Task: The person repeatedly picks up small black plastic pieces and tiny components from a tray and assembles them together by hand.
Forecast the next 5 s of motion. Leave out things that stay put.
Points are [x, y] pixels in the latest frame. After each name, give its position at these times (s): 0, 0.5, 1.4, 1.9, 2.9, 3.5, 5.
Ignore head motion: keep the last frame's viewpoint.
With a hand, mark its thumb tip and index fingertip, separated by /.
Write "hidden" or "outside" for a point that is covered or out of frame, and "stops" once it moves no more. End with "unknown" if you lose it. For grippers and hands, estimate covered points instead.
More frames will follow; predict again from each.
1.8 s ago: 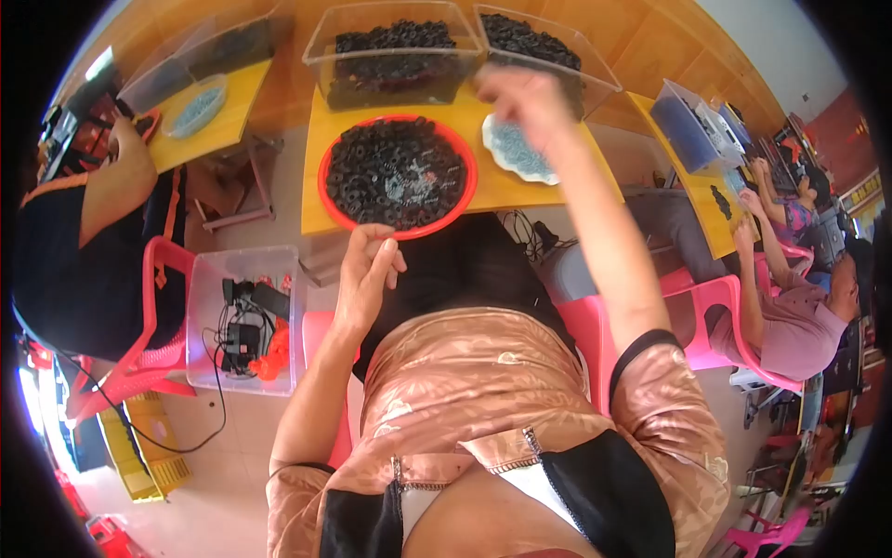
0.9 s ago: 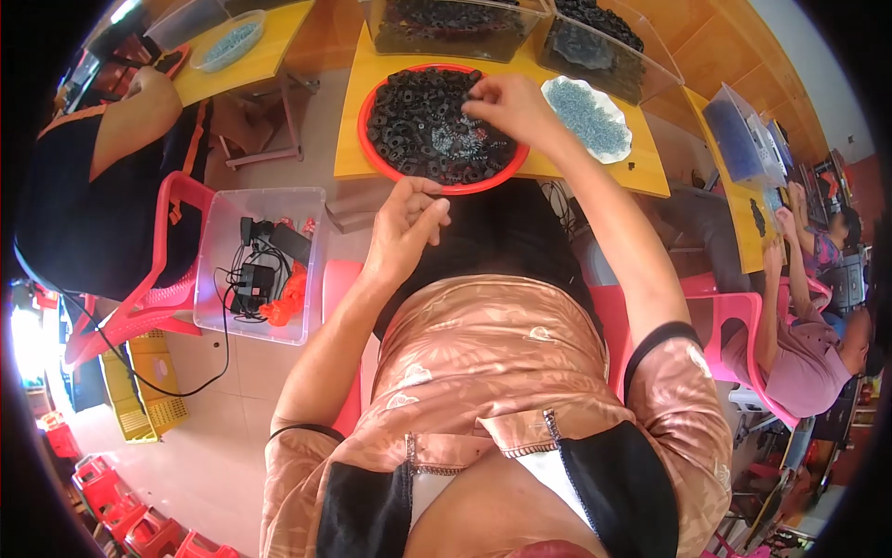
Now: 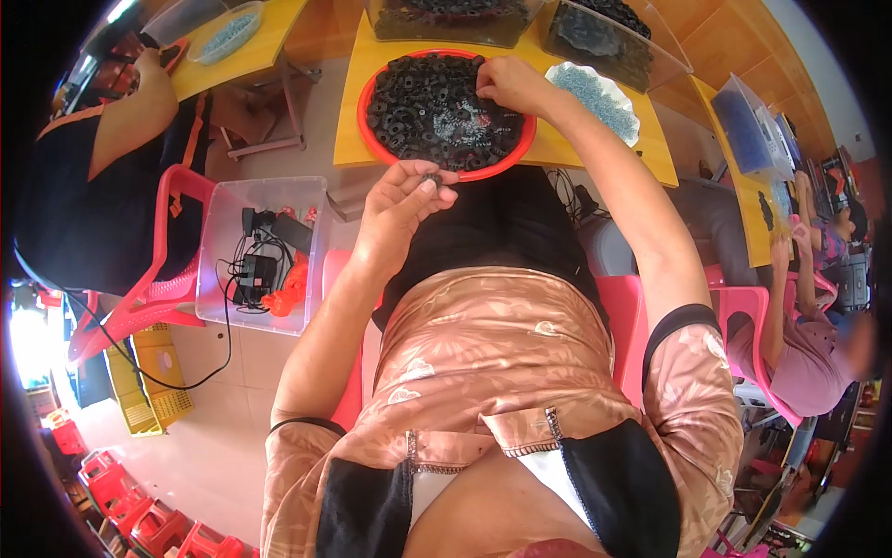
small black plastic ring: [433, 181] [435, 177] [466, 221] [452, 194] [457, 201] [447, 188] [451, 188]
left hand: [430, 179]/[436, 168] [426, 177]/[434, 160] [455, 217]/[460, 206] [446, 196]/[450, 182] [457, 204]/[459, 191] [439, 189]/[447, 179] [446, 191]/[452, 178]
right hand: [484, 93]/[483, 87] [482, 175]/[470, 166] [483, 217]/[474, 202] [467, 188]/[472, 182] [466, 189]/[460, 182] [500, 97]/[500, 92] [476, 187]/[464, 177]

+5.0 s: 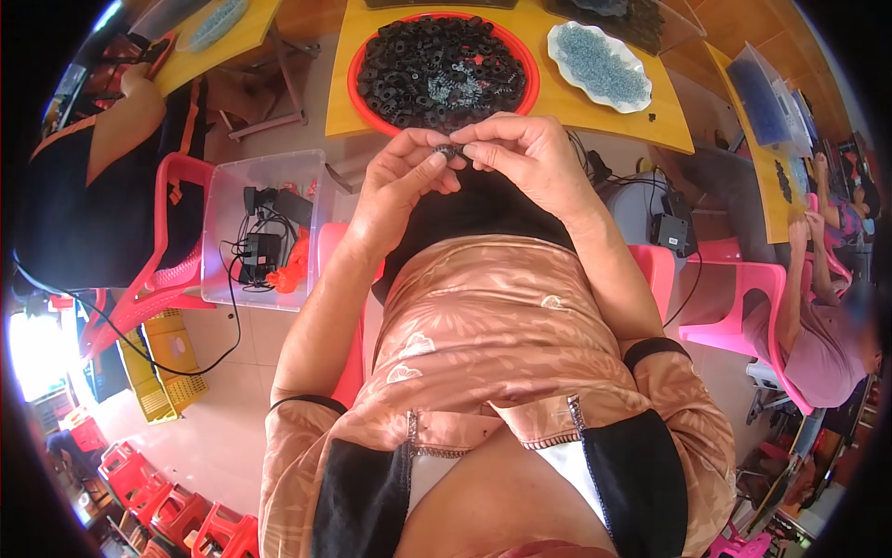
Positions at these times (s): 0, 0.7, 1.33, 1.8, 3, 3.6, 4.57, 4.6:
small black plastic ring: [445, 152] [453, 163] [463, 173] [462, 172] hidden hidden hidden hidden
left hand: [439, 155]/[446, 141] [447, 169]/[452, 157] [458, 177]/[465, 166] [463, 177]/[466, 158] [456, 179]/[448, 151] [431, 152]/[433, 145] stops
right hand: [471, 149]/[458, 139] [470, 160]/[457, 141] [478, 170]/[469, 157] [477, 174]/[477, 176] [487, 80]/[487, 68] [457, 151]/[449, 136] [462, 71]/[477, 66] [462, 71]/[477, 66]

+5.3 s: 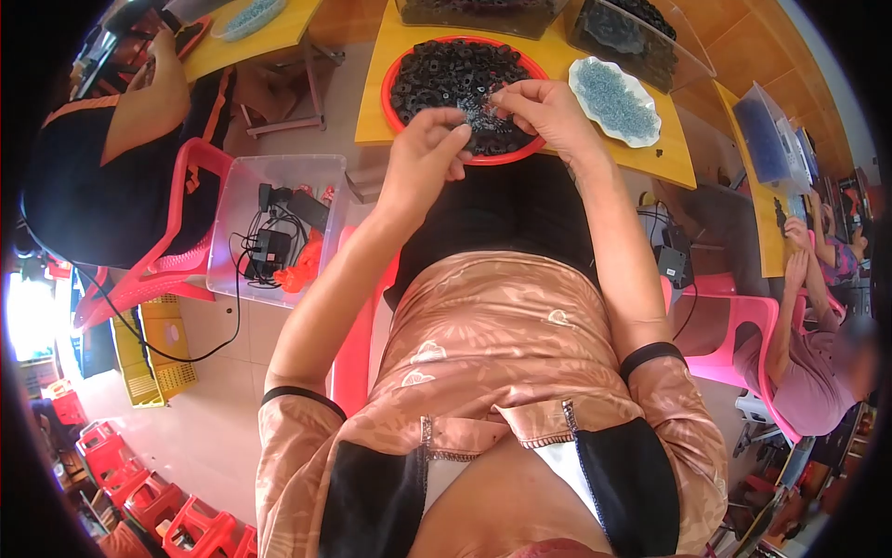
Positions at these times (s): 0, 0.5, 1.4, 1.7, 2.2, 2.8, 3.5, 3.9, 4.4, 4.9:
small black plastic ring: hidden hidden hidden hidden hidden hidden hidden [487, 105] [499, 143] [459, 155]
left hand: [466, 128]/[465, 122] [478, 111]/[473, 108] [470, 104]/[468, 98] [476, 105]/[483, 108] [473, 112]/[472, 109] [472, 108]/[472, 116] [476, 104]/[486, 115] [476, 102]/[478, 93] [493, 141]/[495, 134] [449, 152]/[454, 146]
right hand: [497, 97]/[496, 106] [495, 100]/[488, 107] [487, 107]/[484, 111] [489, 110]/[491, 101] [495, 98]/[494, 118] [495, 113]/[498, 102] [499, 107]/[495, 98] [509, 108]/[507, 102] [510, 147]/[509, 141] [559, 475]/[547, 466]

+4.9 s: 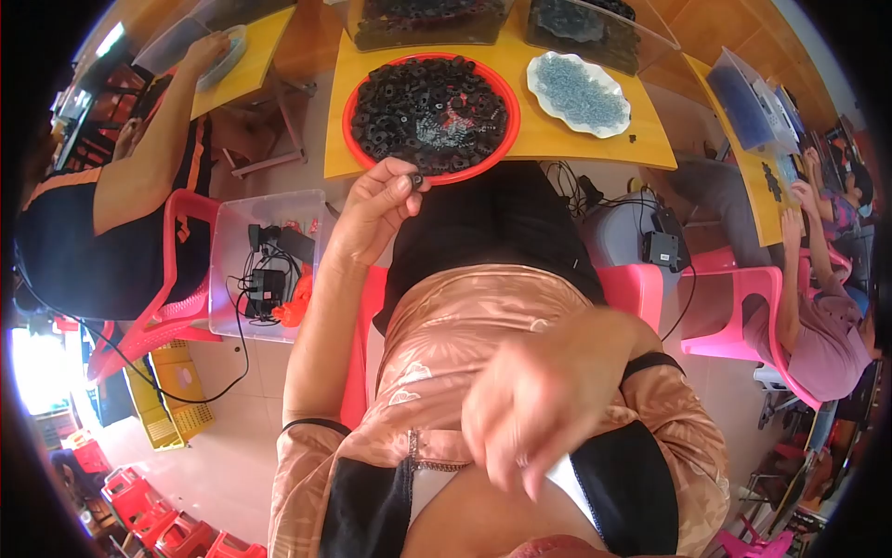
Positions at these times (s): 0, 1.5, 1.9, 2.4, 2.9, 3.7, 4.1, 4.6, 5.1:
small black plastic ring: [415, 180] [417, 185] [419, 181] [418, 177] [383, 154] [409, 161] [413, 168] [430, 183] [431, 182]
small black plastic cap: hidden hidden hidden hidden [456, 107] [420, 156] [422, 167] hidden hidden
left hand: [405, 179]/[410, 172] [410, 184]/[416, 170] [411, 183]/[417, 174] [405, 174]/[415, 166] [368, 156]/[381, 143] [398, 166]/[406, 148] [409, 173]/[416, 159] [423, 185]/[427, 178] [425, 186]/[430, 179]
right hand: [530, 490]/[518, 482] outside outside/[628, 549] [566, 539]/[553, 504] [466, 104]/[463, 96] [432, 151]/[420, 140] [429, 165]/[421, 149] [440, 182]/[444, 165] [442, 183]/[449, 165]

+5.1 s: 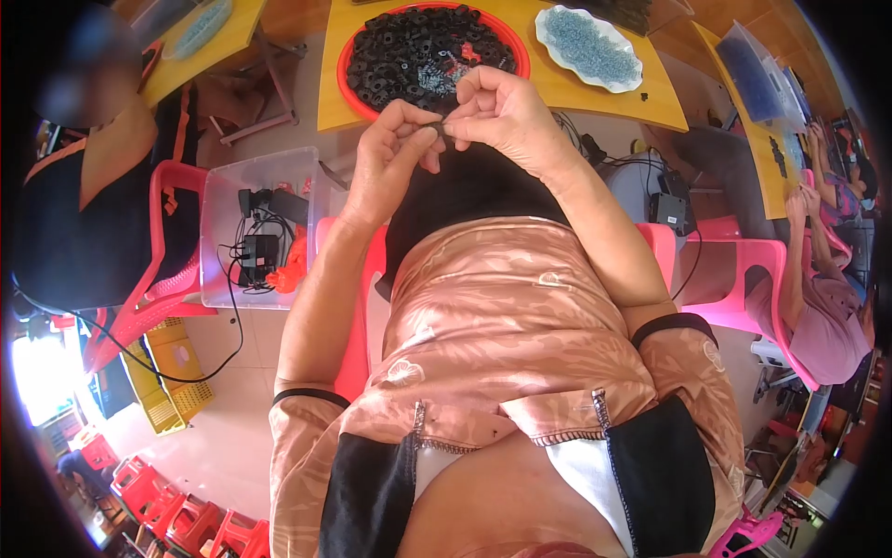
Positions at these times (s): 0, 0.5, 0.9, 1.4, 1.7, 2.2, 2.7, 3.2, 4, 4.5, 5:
small black plastic ring: hidden hidden hidden hidden hidden hidden [429, 113] [424, 121] [418, 114] [411, 108] [408, 106]
left hand: [430, 131]/[436, 124] [442, 139]/[448, 132] [424, 121]/[422, 103] [420, 122]/[419, 114] [419, 123]/[420, 120] [419, 123]/[421, 121] [425, 120]/[425, 110] [418, 123]/[421, 108] [412, 122]/[415, 102] [399, 115]/[404, 95] [395, 113]/[402, 94]
right hand: [450, 127]/[459, 108] [453, 135]/[453, 141] [480, 85]/[481, 92] [482, 34]/[480, 28] [460, 56]/[455, 42] [466, 52]/[455, 42] [438, 122]/[430, 101] [460, 58]/[463, 55] [441, 53]/[442, 40] [443, 50]/[438, 42] [473, 47]/[465, 40]

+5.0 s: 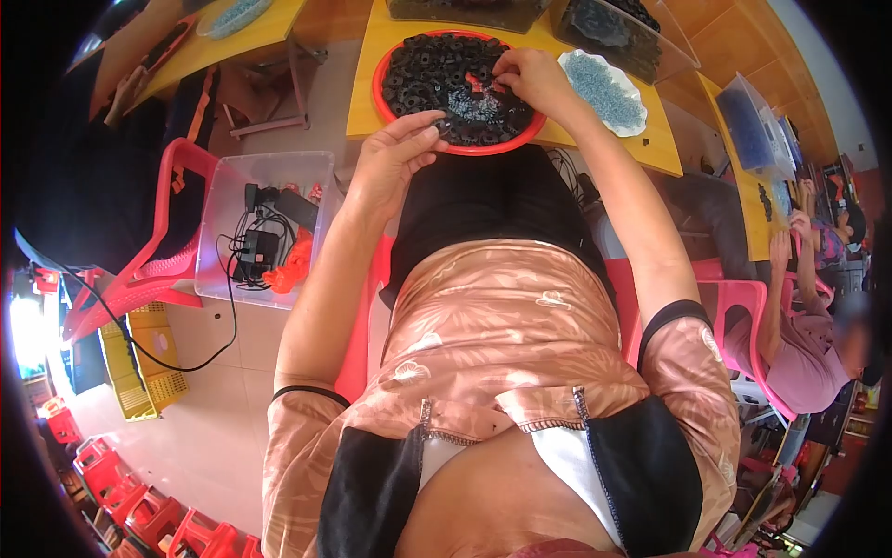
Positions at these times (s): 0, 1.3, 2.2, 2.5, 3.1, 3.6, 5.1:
small black plastic ring: [442, 126] [445, 127] [459, 146] [466, 149] [455, 137] [452, 135] [469, 154]
left hand: [430, 130]/[437, 114] [437, 133]/[443, 118] [451, 150]/[459, 133] [458, 150]/[468, 137] [447, 139]/[455, 126] [446, 133]/[453, 126] [463, 157]/[467, 150]
right hand: [501, 80]/[494, 72] [484, 93]/[477, 85] [471, 142]/[464, 128] [508, 92]/[502, 90] [494, 85]/[489, 75] [493, 91]/[492, 85] [489, 152]/[476, 139]

